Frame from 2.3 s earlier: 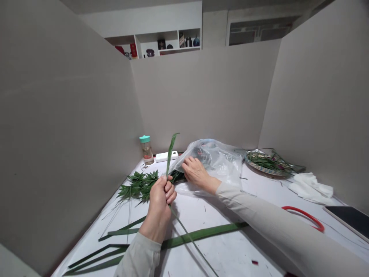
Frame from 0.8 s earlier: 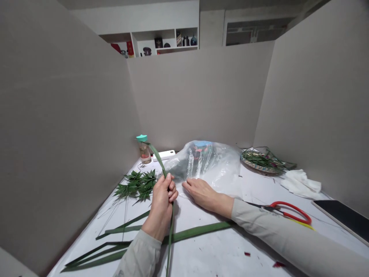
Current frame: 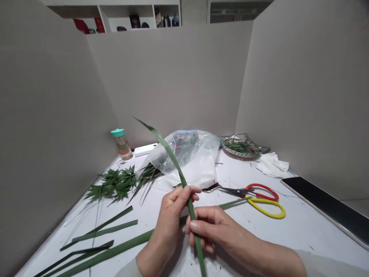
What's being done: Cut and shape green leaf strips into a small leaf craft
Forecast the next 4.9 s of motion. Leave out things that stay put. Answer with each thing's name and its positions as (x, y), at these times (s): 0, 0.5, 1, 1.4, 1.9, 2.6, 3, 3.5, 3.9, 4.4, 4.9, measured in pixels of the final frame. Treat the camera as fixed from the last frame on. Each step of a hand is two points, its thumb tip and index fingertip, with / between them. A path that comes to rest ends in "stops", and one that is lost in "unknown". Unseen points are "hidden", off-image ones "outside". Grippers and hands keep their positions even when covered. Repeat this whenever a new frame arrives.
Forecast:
long green leaf with bent tip: (190, 204) (204, 206) (214, 209) (216, 212) (210, 214) (209, 207) (209, 206) (206, 209) (205, 210) (210, 204) (206, 199)
left hand: (191, 184)/(198, 191) (197, 188)/(198, 190) (219, 206)/(216, 218) (219, 211)/(218, 221) (219, 215)/(207, 228) (201, 194)/(198, 207) (207, 199)/(203, 207) (215, 209)/(214, 215) (216, 209)/(212, 216) (194, 185)/(191, 190) (154, 165)/(151, 173)
right hand: (186, 222)/(189, 235) (211, 213)/(208, 228) (218, 212)/(224, 227) (219, 214)/(223, 229) (217, 225)/(225, 235) (218, 220)/(217, 232) (219, 218)/(231, 242) (213, 221)/(216, 237) (218, 215)/(224, 238) (222, 213)/(231, 228) (221, 206)/(235, 220)

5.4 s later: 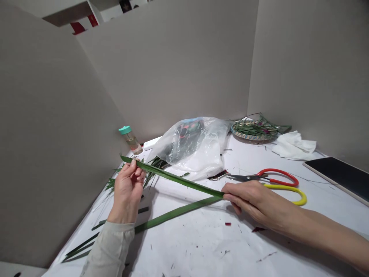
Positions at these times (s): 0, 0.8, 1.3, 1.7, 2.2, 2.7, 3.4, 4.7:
long green leaf with bent tip: (205, 190) (212, 196) (219, 201) (215, 193) (215, 191) (208, 187) (210, 189) (197, 187)
left hand: (129, 155)/(133, 152) (207, 187)/(208, 197) (215, 198)/(217, 202) (205, 188)/(204, 197) (214, 188)/(209, 193) (217, 188)/(214, 191) (215, 186)/(209, 196) (202, 182)/(196, 188)
right hand: (225, 194)/(240, 208) (231, 199)/(220, 196) (228, 198)/(226, 211) (233, 193)/(229, 203) (228, 193)/(224, 200) (220, 191)/(217, 196) (226, 195)/(221, 206) (211, 190)/(208, 198)

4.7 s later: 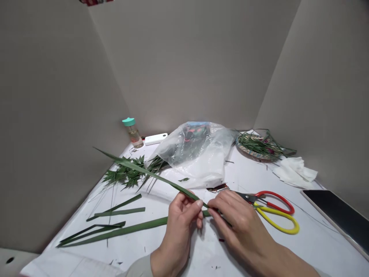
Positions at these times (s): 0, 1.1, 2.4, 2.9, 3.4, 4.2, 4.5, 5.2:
long green leaf with bent tip: (198, 200) (206, 210) (212, 222) (209, 219) (212, 224) (215, 211) (216, 181) (217, 181)
left hand: (205, 198)/(198, 201) (198, 205)/(208, 212) (203, 212)/(200, 221) (198, 209)/(200, 222) (200, 217)/(206, 227) (202, 209)/(207, 220) (198, 207)/(205, 211) (196, 219)/(205, 224)

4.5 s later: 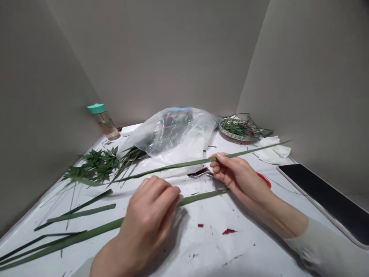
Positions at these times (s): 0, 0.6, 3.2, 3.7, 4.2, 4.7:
long green leaf with bent tip: (190, 163) (189, 166) (164, 180) stops
long straight green leaf: (116, 224) (116, 224) (149, 209) (128, 210) (102, 211) outside
left hand: (173, 196)/(180, 199) (173, 209)/(183, 213) (8, 241)/(1, 265) outside/(23, 168) (44, 127)/(74, 144) (180, 190)/(184, 221)
right hand: (212, 152)/(210, 158) (210, 163)/(207, 169) unknown

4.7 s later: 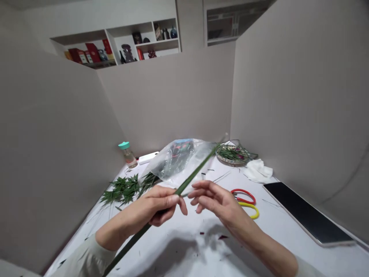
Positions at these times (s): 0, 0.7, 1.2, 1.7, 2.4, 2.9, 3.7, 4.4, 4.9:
long straight green leaf: (149, 225) (172, 228) (173, 229) (175, 225) (178, 213) (183, 215) (187, 225) (165, 223) (159, 228)
red and yellow scissors: (239, 199) (239, 199) (239, 199) (230, 200) (246, 214) (242, 214) (242, 212) (241, 215) (233, 215)
left hand: (183, 193)/(186, 210) (210, 209)/(203, 223) (212, 209)/(207, 219) (213, 202)/(208, 212) (212, 188)/(208, 195) (219, 194)/(214, 202) (224, 202)/(224, 211) (211, 203)/(210, 214) (216, 225)/(224, 228)
right hand: (196, 196)/(192, 188) (210, 202)/(208, 212) (218, 203)/(218, 217) (240, 203)/(236, 205) (251, 236)/(236, 208) (243, 234)/(236, 220) (241, 224)/(240, 226) (246, 229)/(246, 232) (244, 233)/(238, 231)

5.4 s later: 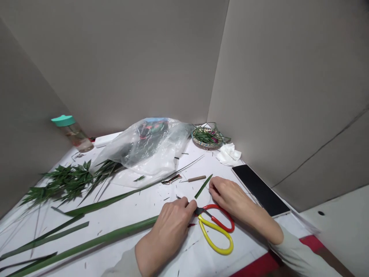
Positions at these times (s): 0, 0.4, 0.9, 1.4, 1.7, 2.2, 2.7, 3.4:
long straight green leaf: (107, 239) (105, 234) (102, 232) (101, 231) (101, 232) (102, 233) (104, 233) hidden
small green leaf tip: (203, 187) (203, 187) (203, 187) (203, 187) (203, 188) (197, 188) (224, 129) hidden
left hand: (184, 216)/(191, 217) (183, 217)/(191, 217) (181, 214)/(188, 217) (181, 211)/(186, 214) (181, 211)/(186, 214) (181, 211)/(187, 214) (179, 211)/(187, 215) (185, 216)/(186, 211)
right hand: (207, 190)/(211, 192) (205, 192)/(209, 191) (209, 196)/(212, 194) (214, 186)/(216, 186) (210, 186)/(204, 180) (201, 190)/(202, 186) (220, 137)/(225, 139) (207, 128)/(210, 124)

